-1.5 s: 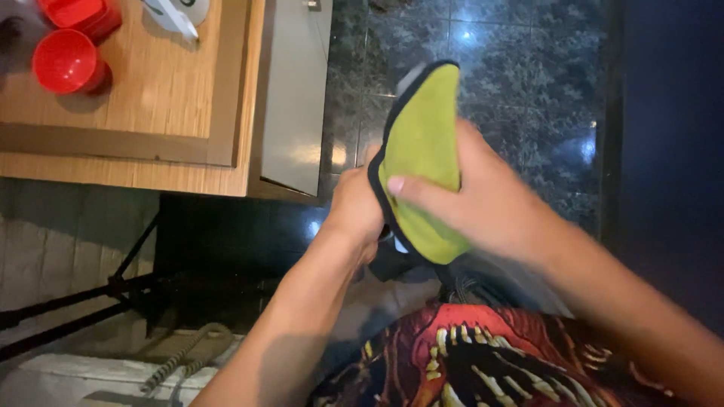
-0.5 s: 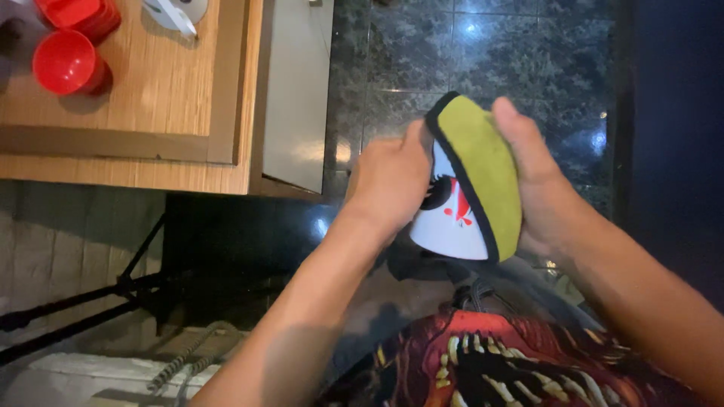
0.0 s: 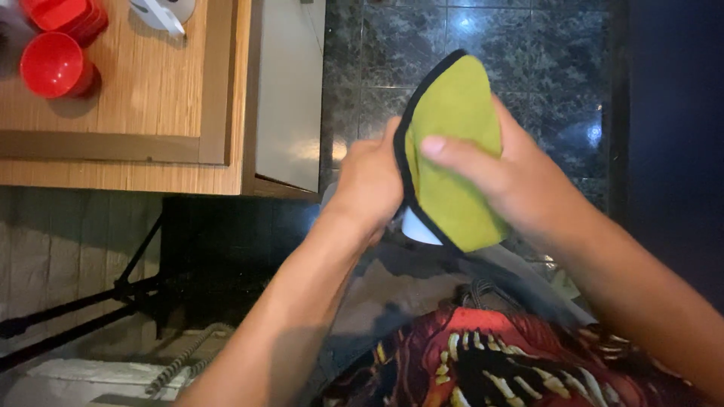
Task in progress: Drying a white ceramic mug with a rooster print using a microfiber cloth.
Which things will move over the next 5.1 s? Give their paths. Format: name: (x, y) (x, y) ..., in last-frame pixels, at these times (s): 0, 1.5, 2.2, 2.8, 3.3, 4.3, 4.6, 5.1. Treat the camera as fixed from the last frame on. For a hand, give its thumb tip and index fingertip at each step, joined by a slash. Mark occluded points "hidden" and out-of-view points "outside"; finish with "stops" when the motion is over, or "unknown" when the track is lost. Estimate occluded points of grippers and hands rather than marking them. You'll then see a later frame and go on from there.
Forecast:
white rooster-print mug: (423, 224) hidden (426, 230) (432, 217) (426, 225) (407, 240) (439, 201) (427, 222)
green and gray microfiber cloth: (452, 147) (431, 167) (439, 150) (450, 165) (444, 156) (422, 166) (461, 168) (447, 154)
left hand: (398, 117)/(421, 161) (382, 139)/(412, 169) (396, 141)/(421, 173) (412, 145)/(422, 170) (408, 143)/(422, 171) (377, 150)/(413, 172) (400, 127)/(421, 171) (397, 124)/(430, 158)
right hand: (431, 144)/(431, 109) (408, 195)/(425, 128) (413, 150)/(412, 124) (445, 122)/(421, 131) (428, 139)/(423, 130) (401, 179)/(416, 134) (466, 109)/(417, 142) (433, 141)/(428, 115)

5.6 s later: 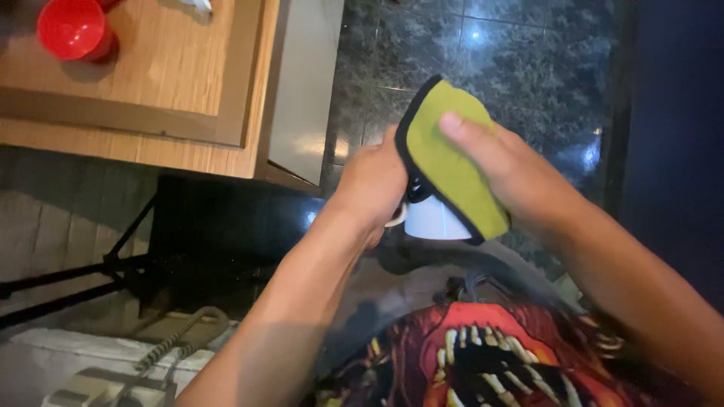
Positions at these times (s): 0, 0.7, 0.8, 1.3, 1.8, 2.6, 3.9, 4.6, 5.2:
white rooster-print mug: (432, 210) (444, 191) (450, 185) (402, 221) (402, 205) (400, 228) (415, 221) (436, 213) (413, 191)
green and gray microfiber cloth: (452, 158) (456, 138) (472, 146) (406, 141) (438, 124) (414, 182) (438, 175) (459, 173) (450, 180)
left hand: (402, 124)/(430, 164) (406, 121)/(428, 156) (404, 118)/(426, 162) (388, 156)/(402, 145) (379, 119)/(410, 141) (382, 173)/(412, 194) (383, 151)/(406, 174) (401, 139)/(416, 185) (383, 137)/(406, 167)
right hand: (451, 121)/(426, 136) (440, 102)/(415, 119) (462, 85)/(418, 127) (401, 187)/(382, 143) (411, 154)/(432, 71) (408, 165)/(398, 162) (418, 162)/(411, 153) (441, 149)/(426, 149) (440, 153)/(405, 169)

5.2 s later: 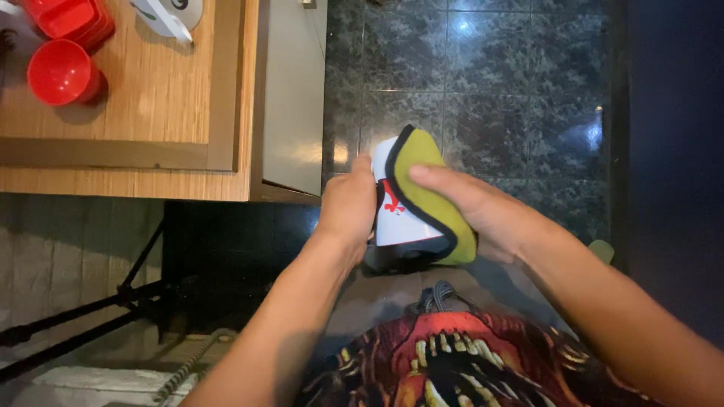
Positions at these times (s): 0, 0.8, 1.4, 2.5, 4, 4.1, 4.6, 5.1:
white rooster-print mug: (400, 203) (387, 199) (412, 224) (399, 208) (406, 201) (401, 194) (411, 201) (420, 225)
green and gray microfiber cloth: (430, 194) (419, 187) (411, 168) (415, 171) (425, 169) (422, 175) (425, 175) (430, 191)
left hand: (365, 154)/(391, 180) (350, 149)/(384, 171) (376, 150)/(396, 176) (355, 150)/(381, 183) (364, 143)/(389, 174) (361, 146)/(386, 173) (367, 159)/(383, 192) (379, 166)/(398, 192)
right hand: (416, 170)/(387, 185) (403, 180)/(389, 174) (380, 156)/(386, 138) (393, 135)/(380, 158) (407, 142)/(382, 159) (404, 145)/(380, 164) (398, 133)/(379, 167) (399, 161)/(397, 162)

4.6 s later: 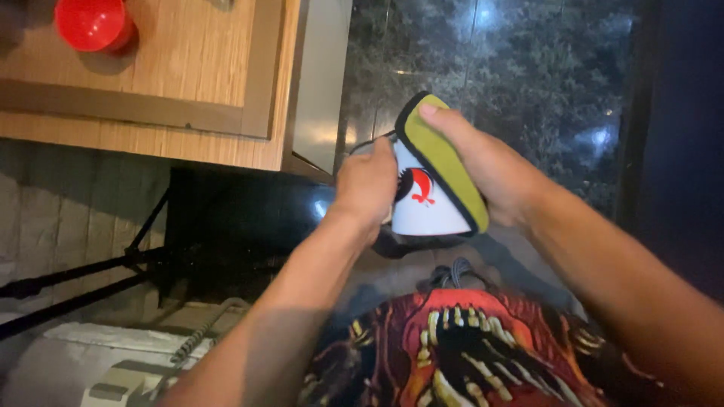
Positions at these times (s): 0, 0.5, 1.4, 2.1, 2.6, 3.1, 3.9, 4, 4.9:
white rooster-print mug: (425, 190) (432, 214) (430, 211) (428, 174) (448, 194) (450, 194) (452, 212) (424, 223) (398, 133)
green and gray microfiber cloth: (447, 161) (451, 178) (455, 175) (457, 153) (471, 143) (471, 137) (466, 163) (443, 165) (439, 158)
left hand: (385, 143)/(397, 179) (397, 151)/(412, 181) (399, 138)/(417, 172) (394, 128)/(406, 161) (409, 140)/(425, 181) (412, 138)/(419, 172) (408, 148)/(434, 180) (406, 149)/(428, 177) (382, 119)/(430, 132)
right hand: (426, 114)/(399, 150) (424, 142)/(417, 146) (432, 137)/(419, 149) (444, 104)/(409, 142) (453, 108)/(441, 127) (461, 110)/(445, 125) (440, 131)/(430, 133) (417, 165)/(435, 133) (416, 185)/(450, 90)

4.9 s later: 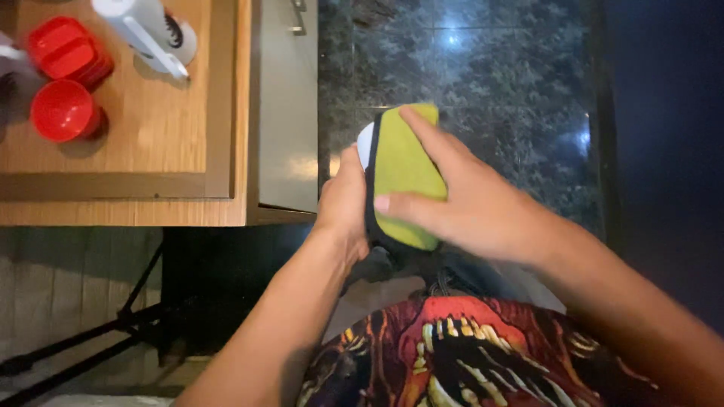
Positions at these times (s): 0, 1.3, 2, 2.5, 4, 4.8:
white rooster-print mug: (369, 153) (430, 184) (395, 200) (418, 209) (393, 190) (430, 182)
green and gray microfiber cloth: (405, 175) (461, 181) (407, 174) (426, 182) (416, 188) (462, 187)
left hand: (351, 142)/(401, 147) (397, 136)/(419, 185) (366, 169)/(404, 167) (375, 164)/(400, 181) (376, 184)/(398, 195) (391, 160)/(400, 189)
right hand: (385, 204)/(407, 109) (444, 144)/(419, 159) (363, 150)/(364, 168) (393, 149)/(390, 141) (394, 199)/(418, 159) (442, 132)/(411, 168)

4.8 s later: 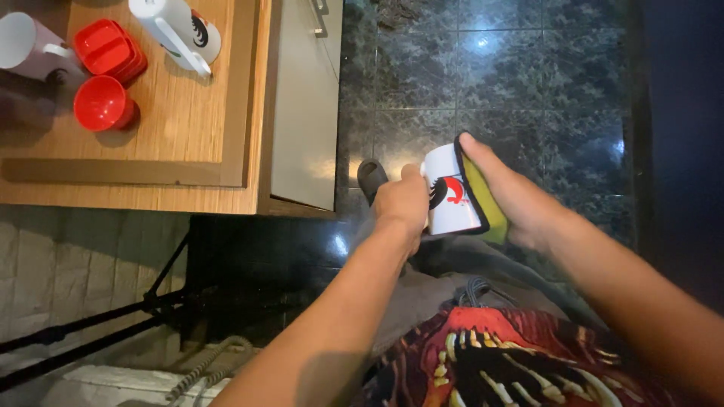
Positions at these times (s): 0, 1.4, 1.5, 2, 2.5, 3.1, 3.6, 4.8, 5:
white rooster-print mug: (450, 189) (466, 198) (466, 187) (421, 126) (446, 129) (491, 81) (489, 82) (461, 136) (465, 138)
green and gray microfiber cloth: (484, 194) (478, 166) (494, 179) (513, 209) (480, 175) (502, 158) (520, 135) (485, 179) (494, 175)
left hand: (412, 166)/(420, 196) (429, 174)/(418, 182) (423, 147)/(418, 176) (371, 118)/(403, 129) (382, 120)/(415, 152) (411, 72)/(454, 108) (408, 57)/(455, 113) (397, 118)/(425, 164) (400, 117)/(426, 166)
right hand: (464, 139)/(432, 175) (499, 130)/(449, 147) (478, 158)/(445, 168) (527, 148)/(465, 158) (484, 160)/(465, 145) (525, 97)/(484, 71) (486, 142)/(483, 113) (468, 176)/(456, 174) (461, 186)/(465, 156)

